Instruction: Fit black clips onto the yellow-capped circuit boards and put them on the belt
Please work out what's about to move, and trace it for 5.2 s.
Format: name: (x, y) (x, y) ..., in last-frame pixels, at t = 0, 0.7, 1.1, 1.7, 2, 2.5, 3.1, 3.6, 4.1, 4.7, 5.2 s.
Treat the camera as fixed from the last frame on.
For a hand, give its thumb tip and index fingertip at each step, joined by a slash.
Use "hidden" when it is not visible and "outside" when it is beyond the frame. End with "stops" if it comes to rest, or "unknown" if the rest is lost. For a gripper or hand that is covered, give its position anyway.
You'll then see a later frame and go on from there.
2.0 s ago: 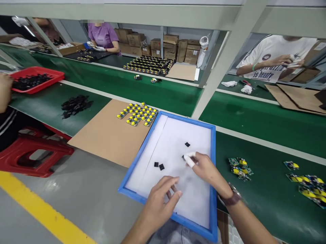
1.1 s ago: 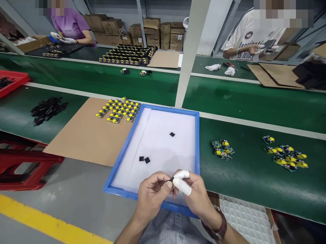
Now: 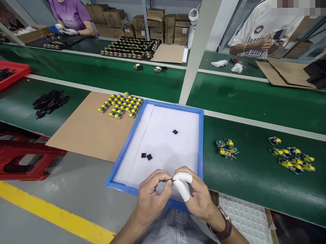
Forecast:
black square clip: (172, 180) (175, 191) (172, 178) (169, 177) (171, 177) (172, 183) (167, 174) (153, 164) stops
black square clip: (175, 131) (175, 131) (175, 131) (175, 131) (175, 131) (175, 131) (175, 131) (174, 133) (172, 143) (168, 167) (166, 173)
left hand: (169, 182)/(172, 185) (173, 193)/(177, 194) (171, 182)/(174, 182) (170, 178)/(171, 175) (170, 177)/(173, 175) (170, 186)/(176, 181) (163, 179)/(168, 171) (146, 168)/(148, 162) (157, 169)/(159, 159) (151, 166)/(151, 159) (164, 177)/(166, 171)
right hand: (179, 183)/(173, 182) (177, 191)/(176, 189) (175, 182)/(173, 180) (174, 185)/(170, 180) (177, 188)/(170, 180) (176, 187)/(173, 185) (177, 169)/(174, 167) (179, 135)/(172, 136) (176, 146)/(172, 145) (180, 170)/(174, 167) (168, 176)/(166, 174)

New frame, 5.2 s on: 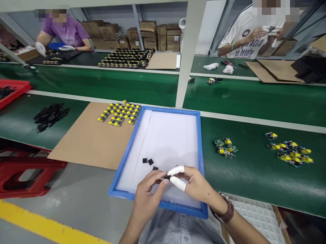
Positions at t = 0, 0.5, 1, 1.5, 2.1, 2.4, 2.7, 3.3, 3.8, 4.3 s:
black square clip: (168, 177) (170, 178) (172, 183) (171, 180) (177, 188) (175, 186) (176, 183) (173, 179) (172, 181) (179, 190)
left hand: (166, 181)/(167, 174) (168, 181)/(170, 181) (172, 184)/(173, 188) (169, 182)/(172, 182) (173, 193)/(181, 188) (172, 191)/(178, 186) (174, 187)/(178, 185) (173, 181)/(173, 178) (172, 183)/(174, 181) (174, 196)/(184, 187)
right hand: (170, 180)/(168, 178) (172, 183)/(169, 180) (175, 187)/(173, 183) (175, 186)/(171, 182) (179, 194)/(178, 190) (177, 192)/(176, 187) (180, 186)/(177, 185) (179, 187)/(175, 180) (180, 192)/(172, 184) (180, 192)/(179, 191)

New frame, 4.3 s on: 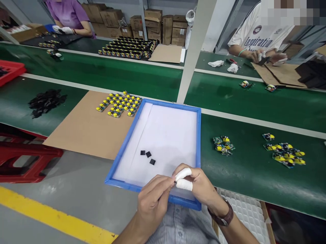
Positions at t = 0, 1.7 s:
black square clip: (175, 182) (149, 151)
left hand: (169, 187)/(180, 179) (114, 123)/(112, 120)
right hand: (176, 183)/(174, 182) (175, 162)/(170, 157)

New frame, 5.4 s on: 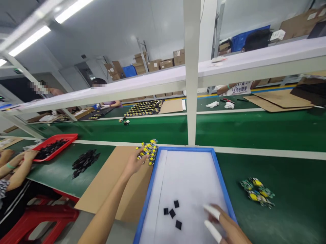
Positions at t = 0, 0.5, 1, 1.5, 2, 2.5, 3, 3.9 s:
yellow-capped circuit board: hidden (194, 198) (210, 222) stops
strip of yellow-capped circuit boards: (143, 153) (212, 187) (203, 189) (197, 191) (197, 193) (202, 192) (206, 199) (206, 199)
yellow-capped circuit board: hidden hidden hidden hidden (208, 192) (215, 191) stops
left hand: (150, 155)/(148, 150) (206, 206)/(200, 175) (210, 192)/(206, 183) (199, 184)/(197, 182) (204, 191)/(205, 187) (198, 184)/(201, 183) (181, 175)/(186, 176) (173, 209)/(174, 207)
right hand: (211, 222)/(204, 206) (231, 198)/(222, 187) (222, 194)/(209, 178) (210, 196)/(201, 187) (213, 197)/(206, 197) (204, 211)/(196, 203) (214, 223)/(209, 188) (212, 214)/(205, 197)

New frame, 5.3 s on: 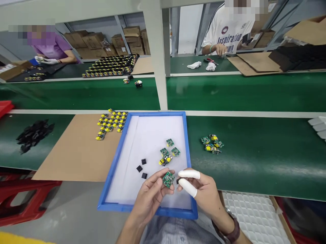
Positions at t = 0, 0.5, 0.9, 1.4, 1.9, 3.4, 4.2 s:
black square clip: (178, 181) (167, 180) (166, 181) (169, 183) (172, 187) (174, 187) (172, 190)
yellow-capped circuit board: (168, 179) (166, 182) (166, 183) (167, 185) (170, 188) (174, 190) (175, 193)
left hand: (164, 179)/(169, 170) (164, 189)/(166, 174) (166, 190)/(166, 177) (167, 194)/(167, 180) (171, 195)/(171, 182) (172, 197)/(177, 181) (170, 199)/(173, 184)
right hand: (181, 183)/(180, 175) (172, 185)/(170, 183) (173, 186)/(168, 184) (174, 187)/(170, 185) (179, 191)/(172, 192) (177, 191)/(177, 184) (177, 190)/(177, 186)

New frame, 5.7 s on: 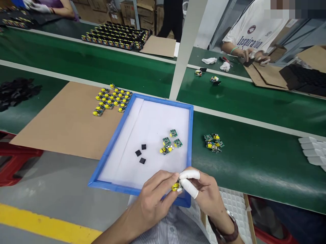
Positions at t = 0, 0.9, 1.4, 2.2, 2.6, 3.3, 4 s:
black square clip: (179, 181) (173, 174) (174, 175) (176, 179) (174, 179) stops
yellow-capped circuit board: (177, 185) (168, 177) (170, 178) (175, 182) (173, 181) (172, 180) (171, 179)
left hand: (175, 192)/(182, 176) (170, 183)/(168, 171) (168, 184)/(170, 175) (170, 188)/(179, 175) (171, 188)/(176, 175) (173, 187)/(176, 174) (170, 186)/(177, 172)
right hand: (181, 186)/(179, 180) (175, 179)/(177, 176) (176, 182)/(179, 180) (181, 183)/(177, 183) (181, 185)/(173, 180) (179, 182)/(174, 176) (177, 178)/(172, 175)

